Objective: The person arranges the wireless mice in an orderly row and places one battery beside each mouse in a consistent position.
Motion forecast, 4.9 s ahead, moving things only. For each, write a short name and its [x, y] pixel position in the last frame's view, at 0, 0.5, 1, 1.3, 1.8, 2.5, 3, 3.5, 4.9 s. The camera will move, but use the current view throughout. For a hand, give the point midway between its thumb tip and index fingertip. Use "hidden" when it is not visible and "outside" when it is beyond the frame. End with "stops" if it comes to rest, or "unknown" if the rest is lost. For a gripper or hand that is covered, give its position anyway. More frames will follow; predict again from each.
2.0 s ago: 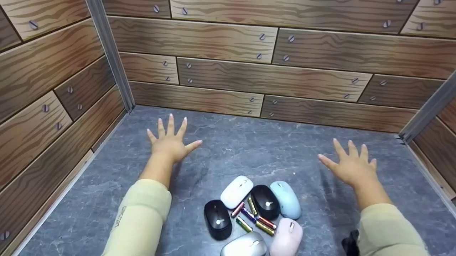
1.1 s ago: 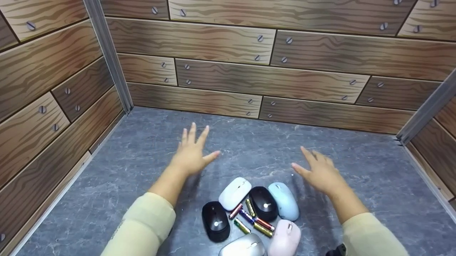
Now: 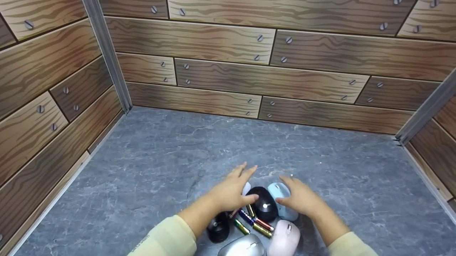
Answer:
light blue mouse: [283, 201] [283, 200] [284, 200] [287, 192] [297, 171] [306, 165] [305, 170] stops
left hand: [263, 182] [270, 192] [271, 191] [270, 183] [271, 161] unknown
right hand: [283, 189] [283, 196] [285, 195] [288, 187] [297, 166] [310, 159] [309, 164] [308, 161] [268, 185]

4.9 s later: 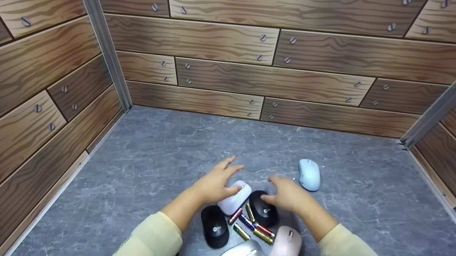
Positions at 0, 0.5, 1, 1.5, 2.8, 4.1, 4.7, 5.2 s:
black mouse: [263, 208] [262, 208] [263, 208] [265, 207] [267, 172] [263, 167] stops
left hand: [249, 178] [247, 192] [248, 196] [247, 196] unknown
right hand: [270, 189] [265, 205] [267, 206] [268, 205] [270, 168] [268, 164] [266, 163] [269, 159]

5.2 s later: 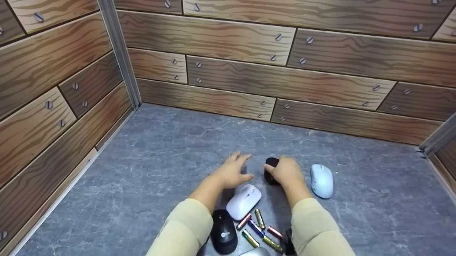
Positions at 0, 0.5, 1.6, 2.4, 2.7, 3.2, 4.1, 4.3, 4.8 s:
white mouse: [244, 202] [244, 202] [244, 202] [249, 199] [250, 199] [247, 196] [239, 166] [236, 158] [228, 153]
left hand: [257, 167] [258, 165] [263, 194] [255, 203] [253, 202] [250, 204] [242, 174] [241, 167] [236, 161]
right hand: [280, 163] [283, 162] [290, 185] [289, 191] [288, 192] [287, 192] [283, 169] [280, 161] [277, 152]

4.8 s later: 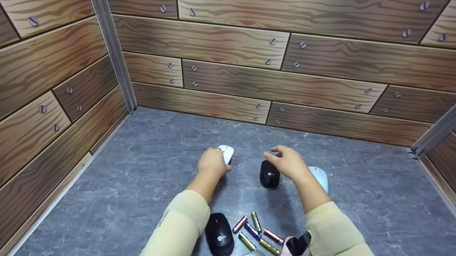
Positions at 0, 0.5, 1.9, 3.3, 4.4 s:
white mouse: [224, 156] [223, 161] [223, 166] stops
black mouse: [219, 234] [219, 234] [219, 234] [221, 235] [218, 221]
left hand: [232, 164] [230, 170] [229, 163] [229, 215] [222, 228]
right hand: [273, 154] [273, 156] [275, 159] [281, 190] [279, 190]

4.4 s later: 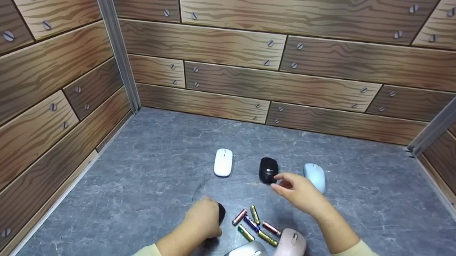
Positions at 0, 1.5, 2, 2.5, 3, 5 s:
black mouse: [218, 215] [223, 190] [223, 190] [216, 196] stops
left hand: [222, 221] [231, 196] [230, 196] [232, 188] [250, 197] unknown
right hand: [277, 184] [263, 168] [263, 171] [268, 170] [281, 179] [287, 197]

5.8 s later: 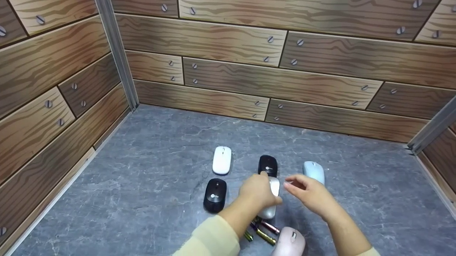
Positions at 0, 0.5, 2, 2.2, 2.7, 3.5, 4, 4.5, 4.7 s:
pink mouse: [289, 243] [289, 243] [289, 243] [289, 243] [285, 244] [295, 238] [295, 238] [308, 229] [313, 222]
left hand: [277, 189] [276, 188] [260, 188] [258, 193] [260, 206] [258, 206] [259, 212] [266, 202] [273, 195]
right hand: [288, 184] [288, 182] [291, 193] [288, 203] [284, 236] [301, 239] [296, 237] [304, 220] [311, 213]

